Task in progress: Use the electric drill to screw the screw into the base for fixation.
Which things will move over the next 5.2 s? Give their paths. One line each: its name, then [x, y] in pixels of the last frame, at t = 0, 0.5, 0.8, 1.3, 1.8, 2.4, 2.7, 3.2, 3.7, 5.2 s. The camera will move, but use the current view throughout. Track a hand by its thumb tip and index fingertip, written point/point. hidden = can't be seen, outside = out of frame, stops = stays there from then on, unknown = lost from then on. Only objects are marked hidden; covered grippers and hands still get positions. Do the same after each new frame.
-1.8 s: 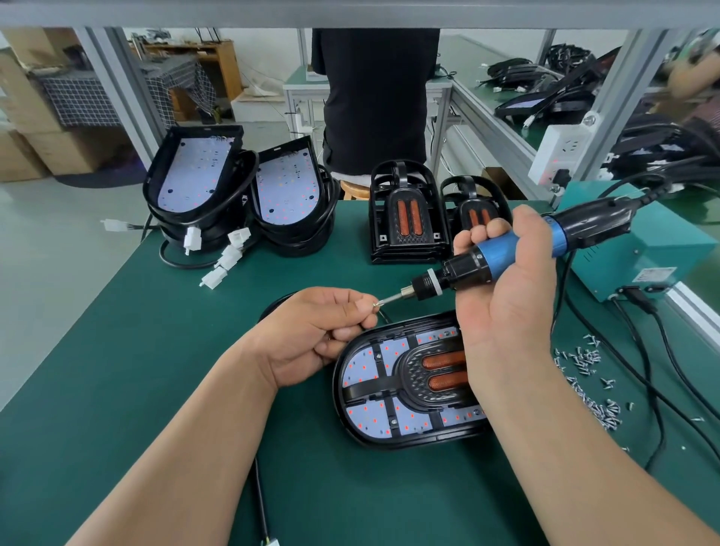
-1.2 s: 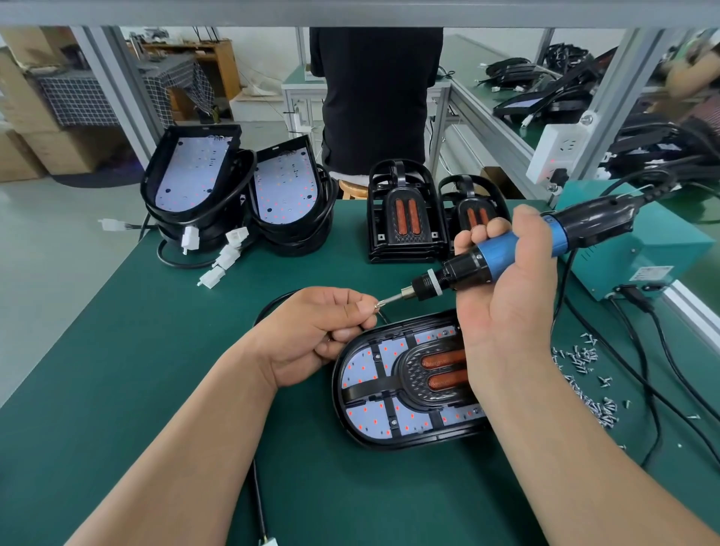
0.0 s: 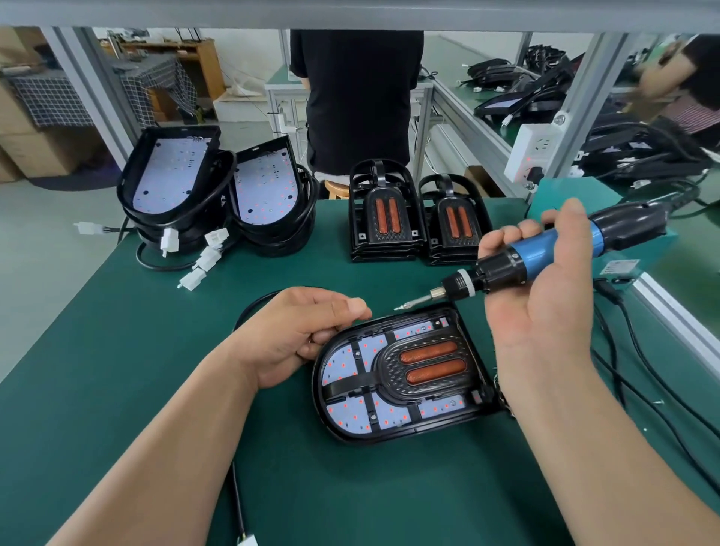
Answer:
blue and black electric screwdriver: [538, 254] [605, 287] [611, 286] [597, 288] [595, 298] [597, 298] [604, 299] [669, 279] [672, 331] [591, 328]
small silver screw: [399, 308] [454, 360] [461, 379] [463, 391] [464, 394] [463, 395] [465, 394] hidden hidden hidden
left hand: [359, 306]/[368, 322] [375, 342]/[368, 334] [367, 331]/[361, 329] [370, 338]/[362, 333] [370, 331]/[362, 331] stops
right hand: [556, 204]/[540, 219] [614, 236]/[598, 249] [609, 233]/[597, 234] [577, 240]/[569, 234] [565, 269]/[563, 242] [548, 286]/[560, 263] [580, 269]/[565, 232] [701, 216]/[627, 243] [684, 271]/[615, 296] [608, 269]/[561, 294]

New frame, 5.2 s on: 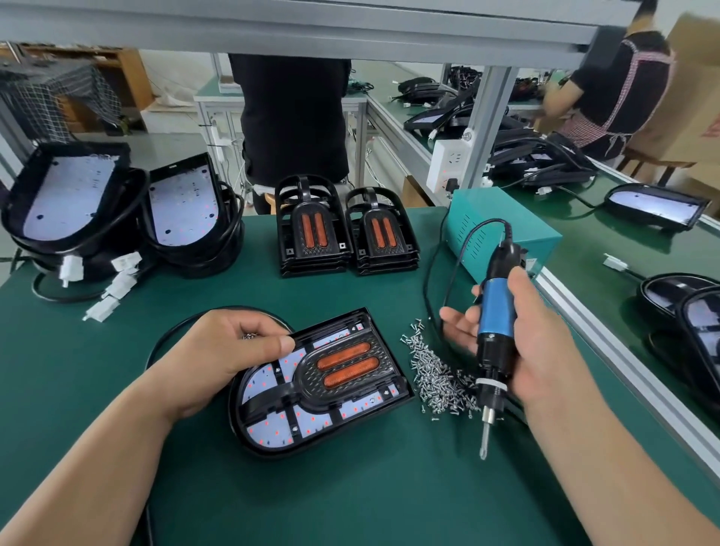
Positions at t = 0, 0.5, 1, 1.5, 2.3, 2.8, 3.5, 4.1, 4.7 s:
blue and black electric screwdriver: [496, 323] [532, 305] [506, 327] stops
black lamp assembly with orange strips and cable: [321, 383] [319, 382] [320, 381] [321, 382] [319, 377] [316, 365] [305, 364] [293, 352] [287, 356]
left hand: [290, 346]/[289, 348] [291, 345]/[288, 347] [290, 345]/[287, 349] [291, 344]/[289, 345] [206, 279]/[221, 304] [185, 325]/[174, 338] [186, 291]/[181, 311] [200, 293]/[195, 313] [222, 314]/[215, 325]
right hand: [505, 270]/[472, 295] [518, 250]/[505, 279] [469, 307]/[496, 310] [476, 298]/[503, 295] [331, 443]/[343, 299] [317, 423]/[346, 295] [310, 482]/[336, 306] [325, 412]/[326, 318] [355, 378]/[331, 305]

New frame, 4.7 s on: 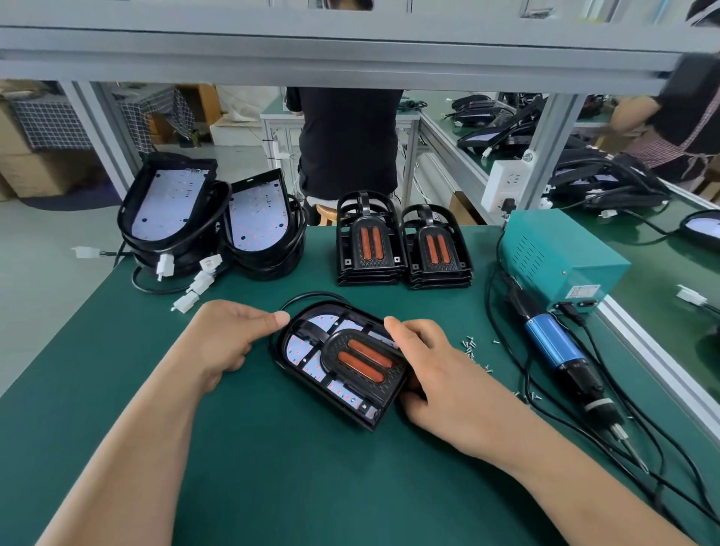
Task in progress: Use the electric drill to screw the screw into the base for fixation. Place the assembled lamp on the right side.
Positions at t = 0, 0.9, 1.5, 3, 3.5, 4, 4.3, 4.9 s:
black lamp assembly with orange strips and cable: [344, 360] [343, 344] [363, 356] hidden outside outside outside hidden
left hand: [286, 316]/[278, 325] [281, 323]/[278, 329] [287, 284]/[275, 329] [274, 279]/[284, 307] [274, 286]/[289, 312] [279, 286]/[290, 318] [267, 273]/[276, 304] [249, 302]/[244, 291]
right hand: [406, 388]/[388, 316] [418, 358]/[400, 329] [417, 360]/[406, 359] unknown

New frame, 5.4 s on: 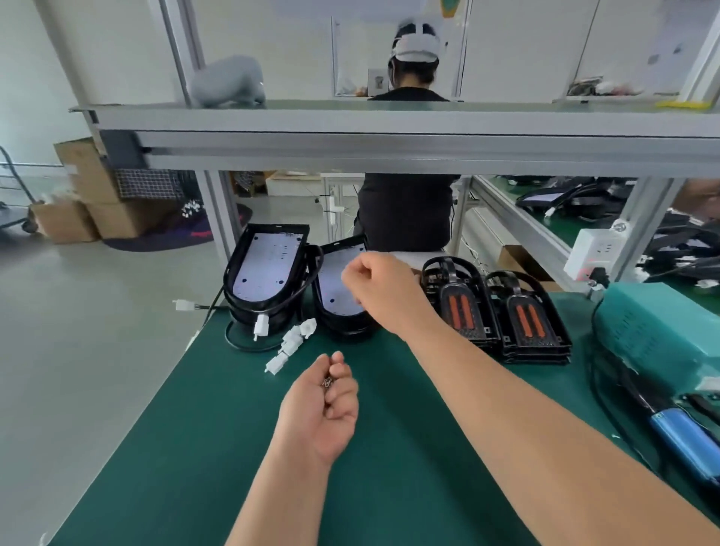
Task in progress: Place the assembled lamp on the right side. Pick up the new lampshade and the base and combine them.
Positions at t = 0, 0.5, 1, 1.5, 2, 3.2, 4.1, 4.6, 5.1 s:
black lamp base with white LED board: [267, 266] [267, 268] [270, 260] [314, 271] [425, 416] [441, 455] [444, 471] [448, 473] [452, 477]
black lampshade frame with orange strips: [459, 305] [459, 305] [459, 305] [459, 305] [459, 305] [453, 297] [481, 424] [472, 461] [457, 473]
left hand: [332, 358]/[341, 359] [333, 358]/[339, 361] [330, 358]/[335, 359] [333, 360]/[332, 357] [321, 356]/[334, 355] [396, 381]/[393, 402] [400, 385]/[394, 415] [405, 386]/[390, 414] [401, 383]/[406, 404]
right hand: [352, 273]/[356, 288] [298, 228]/[316, 236] [296, 218]/[301, 206] [361, 255]/[359, 243] [487, 424]/[478, 409] [419, 316]/[471, 287] [521, 483]/[462, 384] [521, 510]/[443, 421] [463, 513]/[416, 439]

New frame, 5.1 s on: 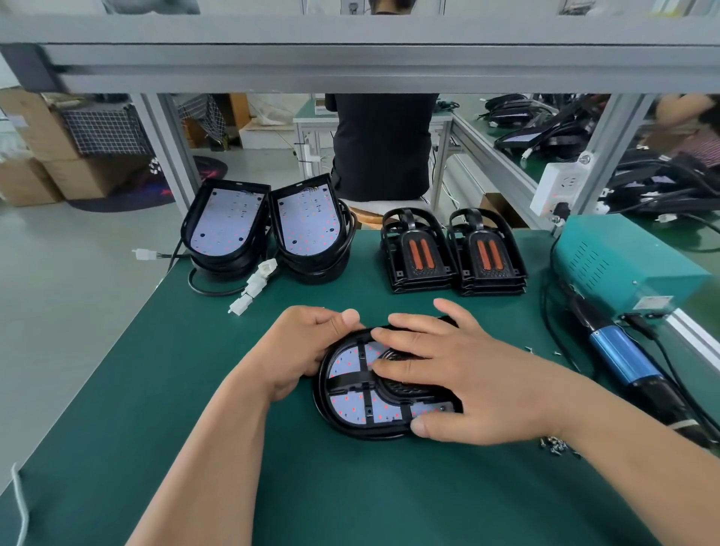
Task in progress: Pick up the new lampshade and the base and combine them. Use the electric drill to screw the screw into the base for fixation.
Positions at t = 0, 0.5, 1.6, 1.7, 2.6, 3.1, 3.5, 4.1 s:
blue and black electric screwdriver: [631, 365] [631, 365] [644, 356] [646, 346] [658, 277] [551, 275] [544, 289] [540, 283]
black lamp base with white LED board: [389, 383] [405, 405] [436, 405] stops
black lampshade frame with orange strips: [394, 379] [411, 401] [444, 400] stops
handful of small silver screws: hidden hidden [316, 332] [317, 330] [329, 331] [343, 340] hidden hidden
left hand: [358, 313]/[365, 334] [372, 342]/[355, 359] [335, 306]/[343, 314] [336, 299]/[343, 312] [346, 300]/[357, 313] [363, 321]/[375, 324] [382, 327]/[401, 334] [388, 322]/[391, 331]
right hand: [410, 421]/[371, 362] [421, 423]/[395, 357] [634, 364]/[651, 392] [650, 357]/[632, 374] [627, 246]/[620, 259] [541, 244]/[520, 260] [524, 257]/[514, 271] [558, 247]/[526, 246]

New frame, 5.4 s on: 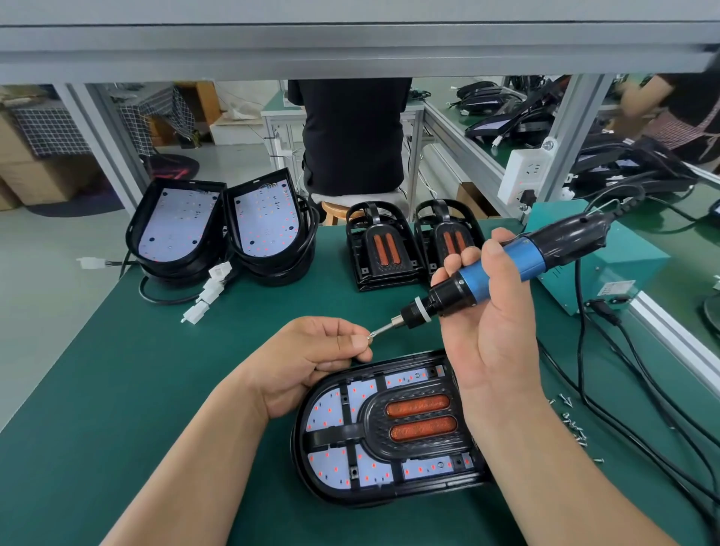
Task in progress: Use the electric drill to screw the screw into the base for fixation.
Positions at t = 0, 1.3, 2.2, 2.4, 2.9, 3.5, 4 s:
blue and black electric screwdriver: [495, 274] [524, 273] [538, 253] [535, 252] [523, 256] [493, 253] [487, 252]
black lampshade frame with orange strips: [399, 422] [401, 423] [405, 416] [407, 418] [408, 416] [407, 407] [407, 410]
small silver screw: [369, 337] [402, 326] [436, 366] stops
left hand: [367, 346]/[367, 352] [373, 345]/[375, 357] [390, 368]/[379, 378] stops
right hand: [481, 248]/[489, 239] [528, 236]/[515, 245] [519, 230]/[515, 222] [512, 229]/[510, 218] [493, 235]/[493, 219] [456, 242]/[468, 226] [450, 249]/[447, 215]

